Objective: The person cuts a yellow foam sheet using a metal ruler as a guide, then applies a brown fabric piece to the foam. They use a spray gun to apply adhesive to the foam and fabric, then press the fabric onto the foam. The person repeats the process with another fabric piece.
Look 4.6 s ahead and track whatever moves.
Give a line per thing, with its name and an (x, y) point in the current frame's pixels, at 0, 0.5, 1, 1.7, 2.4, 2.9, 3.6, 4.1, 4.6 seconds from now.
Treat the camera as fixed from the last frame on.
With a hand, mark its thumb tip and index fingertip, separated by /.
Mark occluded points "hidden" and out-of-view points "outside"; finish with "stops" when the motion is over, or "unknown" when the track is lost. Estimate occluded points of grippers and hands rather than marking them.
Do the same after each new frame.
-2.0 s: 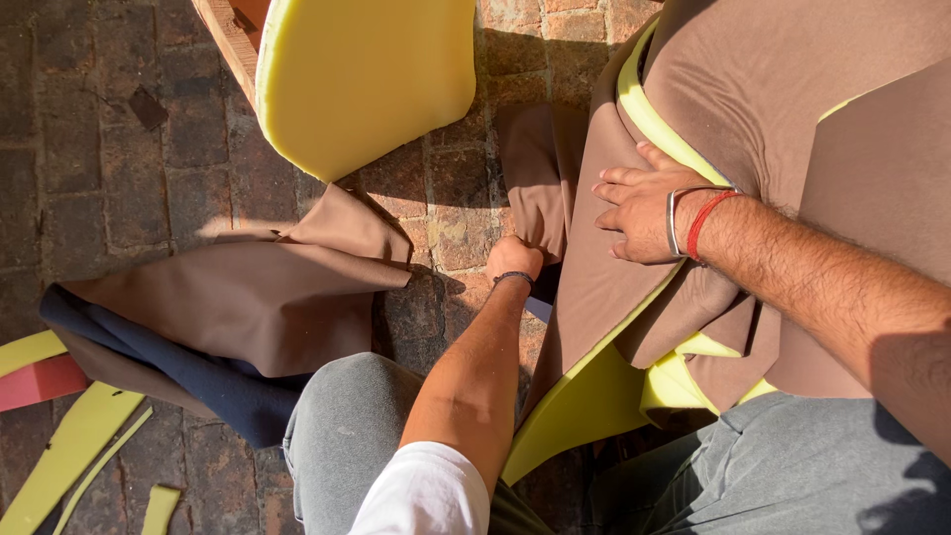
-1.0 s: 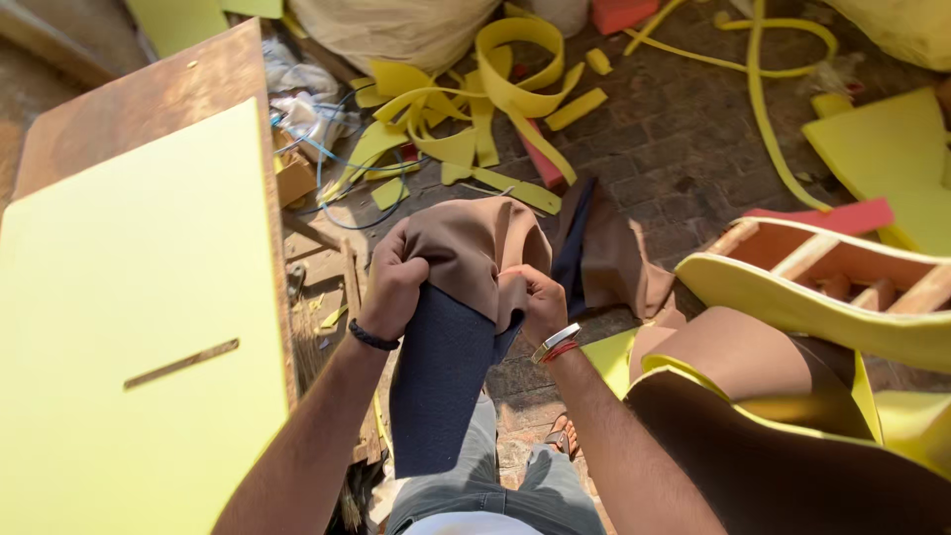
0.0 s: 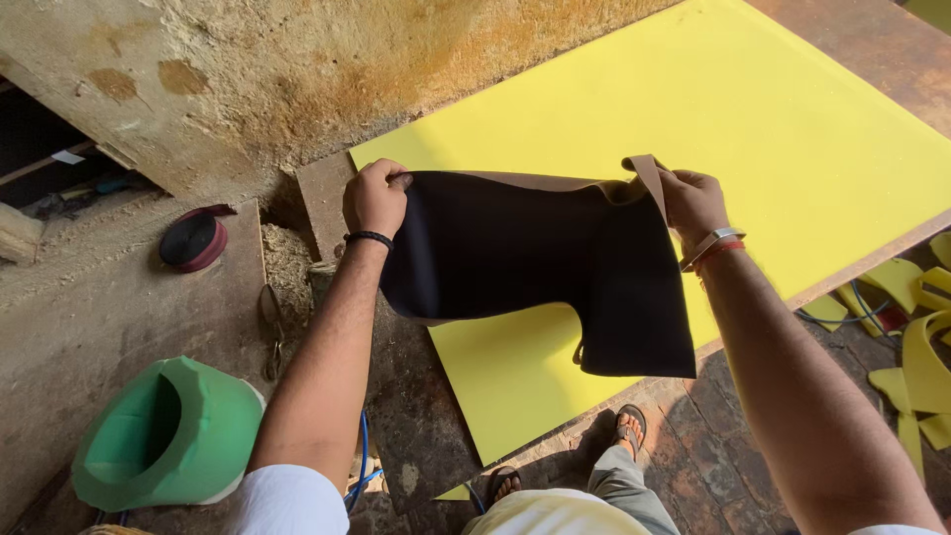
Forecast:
brown fabric piece with navy backing: (542, 253) (487, 128) (519, 243) (486, 106) (525, 235) (522, 259) (539, 292) (540, 303) (534, 302)
left hand: (405, 175)/(404, 173) (429, 141)/(398, 135) (439, 341)/(460, 327) (315, 117)/(322, 114) (423, 335)/(427, 332) (445, 356)/(444, 358) (449, 401)/(452, 406) (464, 419)/(454, 431) (463, 428)/(450, 441)
right hand: (659, 167)/(651, 178) (556, 109)/(556, 123) (612, 253)/(611, 223) (591, 3)/outside (668, 254)/(676, 246) (659, 262)/(659, 259) (670, 272)/(668, 275) (667, 302)/(672, 304) (672, 322)/(676, 320)

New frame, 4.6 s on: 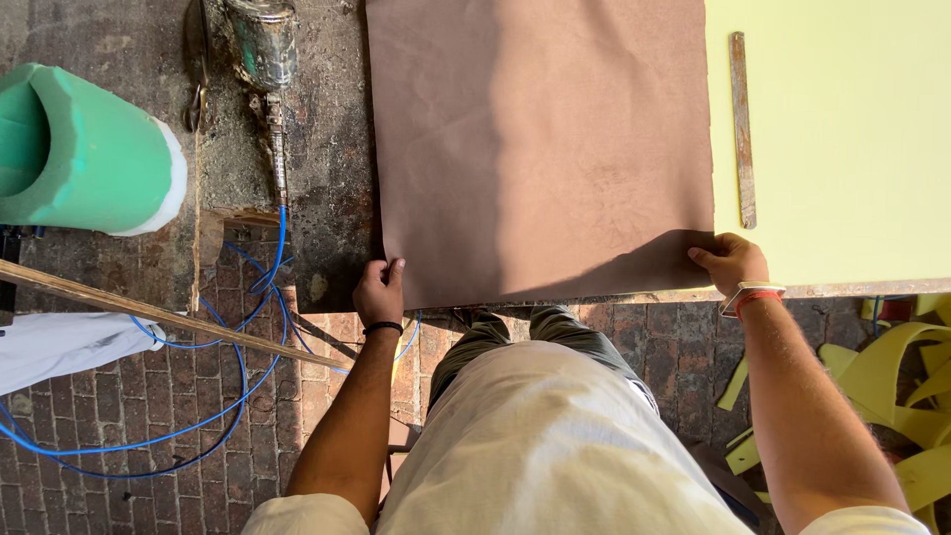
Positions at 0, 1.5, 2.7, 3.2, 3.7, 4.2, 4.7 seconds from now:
brown fabric piece with navy backing: (542, 149) (542, 34) outside (509, 9) outside outside outside
left hand: (403, 256)/(386, 262) outside outside outside stops
right hand: (687, 245)/(695, 242) outside outside outside outside outside outside

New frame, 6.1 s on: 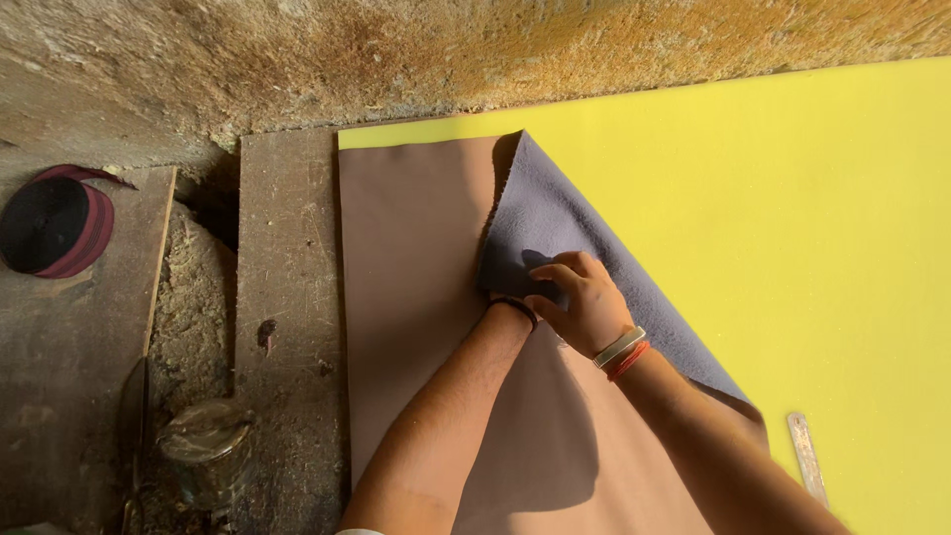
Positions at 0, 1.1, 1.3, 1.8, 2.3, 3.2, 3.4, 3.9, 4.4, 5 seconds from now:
brown fabric piece with navy backing: (513, 349) (514, 338) (504, 347) (482, 365) (519, 344) (475, 322) stops
metal ruler: (807, 461) (807, 461) (807, 461) (807, 461) (807, 461) (830, 499) (801, 477) outside (834, 438) (724, 177)
left hand: (572, 239)/(562, 201) (609, 218)/(606, 168) (602, 302)/(596, 252) outside/(652, 531) outside outside outside outside (612, 474)/(569, 426) (685, 231)/(661, 182)
right hand: (533, 304)/(536, 277) (622, 262)/(674, 220) (620, 382)/(673, 333) outside outside outside outside/(826, 532) outside (813, 515)/(787, 509) (727, 262)/(741, 222)

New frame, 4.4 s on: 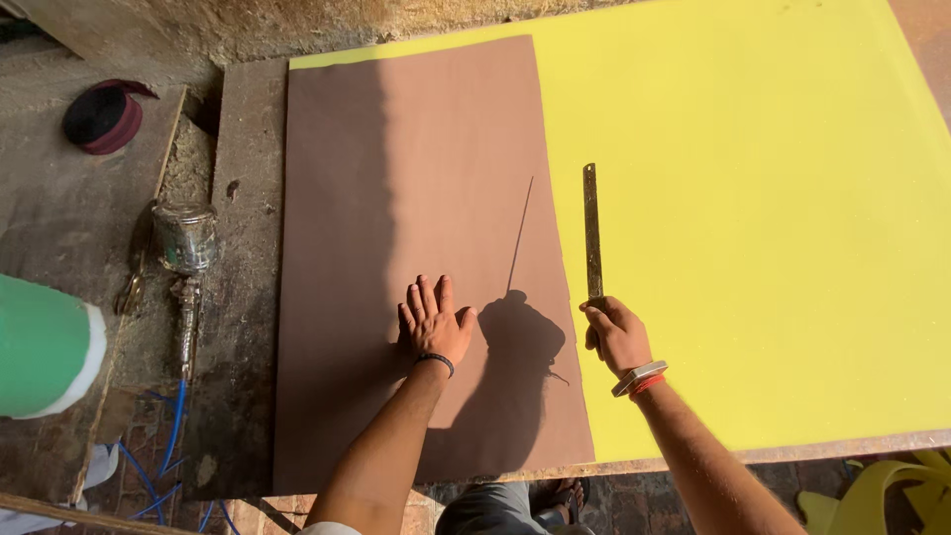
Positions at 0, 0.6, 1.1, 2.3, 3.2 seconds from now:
metal ruler: (591, 242) (550, 89) (550, 81) (555, 148) (573, 320)
left hand: (473, 311)/(443, 276) (534, 138)/(518, 105) (539, 121)/(523, 88) (532, 130)/(519, 92) (561, 385)/(547, 331)
right hand: (588, 305)/(580, 311) (559, 155)/(568, 126) (563, 138)/(569, 110) (571, 229)/(574, 199) (587, 396)/(590, 363)

